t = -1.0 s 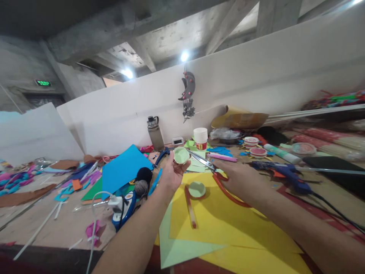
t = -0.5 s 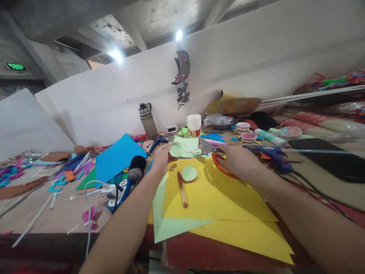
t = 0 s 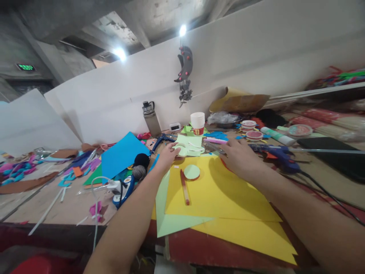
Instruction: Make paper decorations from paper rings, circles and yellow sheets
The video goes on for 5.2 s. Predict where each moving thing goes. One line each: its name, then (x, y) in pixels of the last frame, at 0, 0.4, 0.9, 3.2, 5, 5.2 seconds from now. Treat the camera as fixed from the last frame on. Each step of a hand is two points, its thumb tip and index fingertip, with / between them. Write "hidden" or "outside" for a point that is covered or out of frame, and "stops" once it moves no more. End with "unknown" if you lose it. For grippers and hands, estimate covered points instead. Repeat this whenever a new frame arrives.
light green paper circle on a ring: (181, 151) (178, 152) hidden hidden (171, 151) (171, 151)
light green paper circle on a ring: (192, 172) (191, 173) (200, 160) hidden (199, 148) (199, 148)
yellow paper sheet: (217, 190) (217, 190) (217, 190) (203, 134) (195, 172) (196, 172)

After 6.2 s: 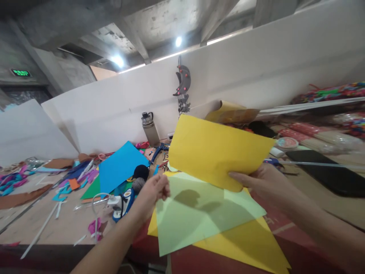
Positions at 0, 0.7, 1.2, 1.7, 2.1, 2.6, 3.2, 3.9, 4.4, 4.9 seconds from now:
scissors with red and yellow handles: (233, 169) (233, 169) (233, 169) (229, 170) (227, 171) (209, 151) (198, 150) (190, 148) (194, 148) (194, 148)
yellow paper sheet: (217, 151) (186, 142) (186, 160) (185, 173) (189, 192) (193, 198) (199, 202) (202, 200) (204, 197) (200, 190)
left hand: (167, 172)/(169, 179) (172, 146)/(177, 139) (177, 151)/(179, 150) (184, 158)/(183, 152) (195, 176)/(188, 162) (207, 206)/(199, 168) (212, 217)/(206, 179) (218, 223)/(211, 185) (229, 217)/(213, 181) (215, 211)/(210, 184)
right hand: (225, 173)/(219, 169) (200, 164)/(194, 159) (204, 177)/(203, 182) unknown

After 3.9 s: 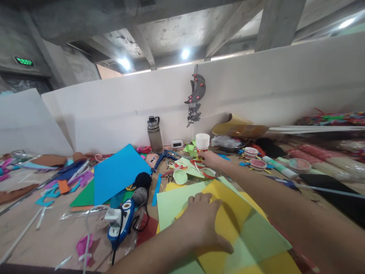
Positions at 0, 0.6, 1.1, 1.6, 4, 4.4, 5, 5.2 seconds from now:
scissors with red and yellow handles: (198, 159) (205, 160) stops
yellow paper sheet: (216, 222) (219, 220) (213, 210) (218, 205) (225, 227) (223, 228) stops
blue hot glue gun: (286, 183) (286, 183) (284, 184) (291, 165) hidden (251, 190) (244, 191) (245, 191)
left hand: (239, 256)/(226, 205) (255, 250)/(227, 200) (233, 239)/(224, 203) (223, 223)/(220, 201) (191, 187)/(193, 191) stops
right hand: (197, 162)/(197, 157) (281, 168)/(280, 168) (284, 190)/(289, 195) (283, 172)/(286, 174) unknown

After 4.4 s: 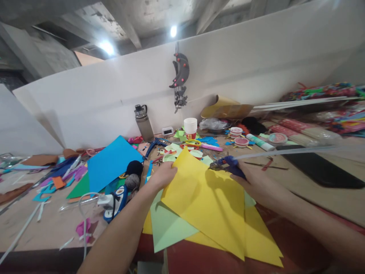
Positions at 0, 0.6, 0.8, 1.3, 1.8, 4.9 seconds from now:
yellow paper sheet: (205, 199) (205, 200) (204, 200) (203, 199) (200, 196) (193, 197)
blue hot glue gun: (229, 165) (224, 167) (224, 167) (234, 169) (229, 167) (214, 165)
left hand: (177, 171)/(178, 174) (176, 171)/(178, 173) (176, 170)/(178, 173) (175, 170)/(177, 173) (172, 168)/(174, 172) (170, 174)/(172, 175)
right hand: (231, 174)/(230, 173) (226, 174)/(224, 170) (228, 175)/(226, 174) (238, 176)/(236, 176) (233, 175)/(232, 175) (217, 172)/(216, 172)

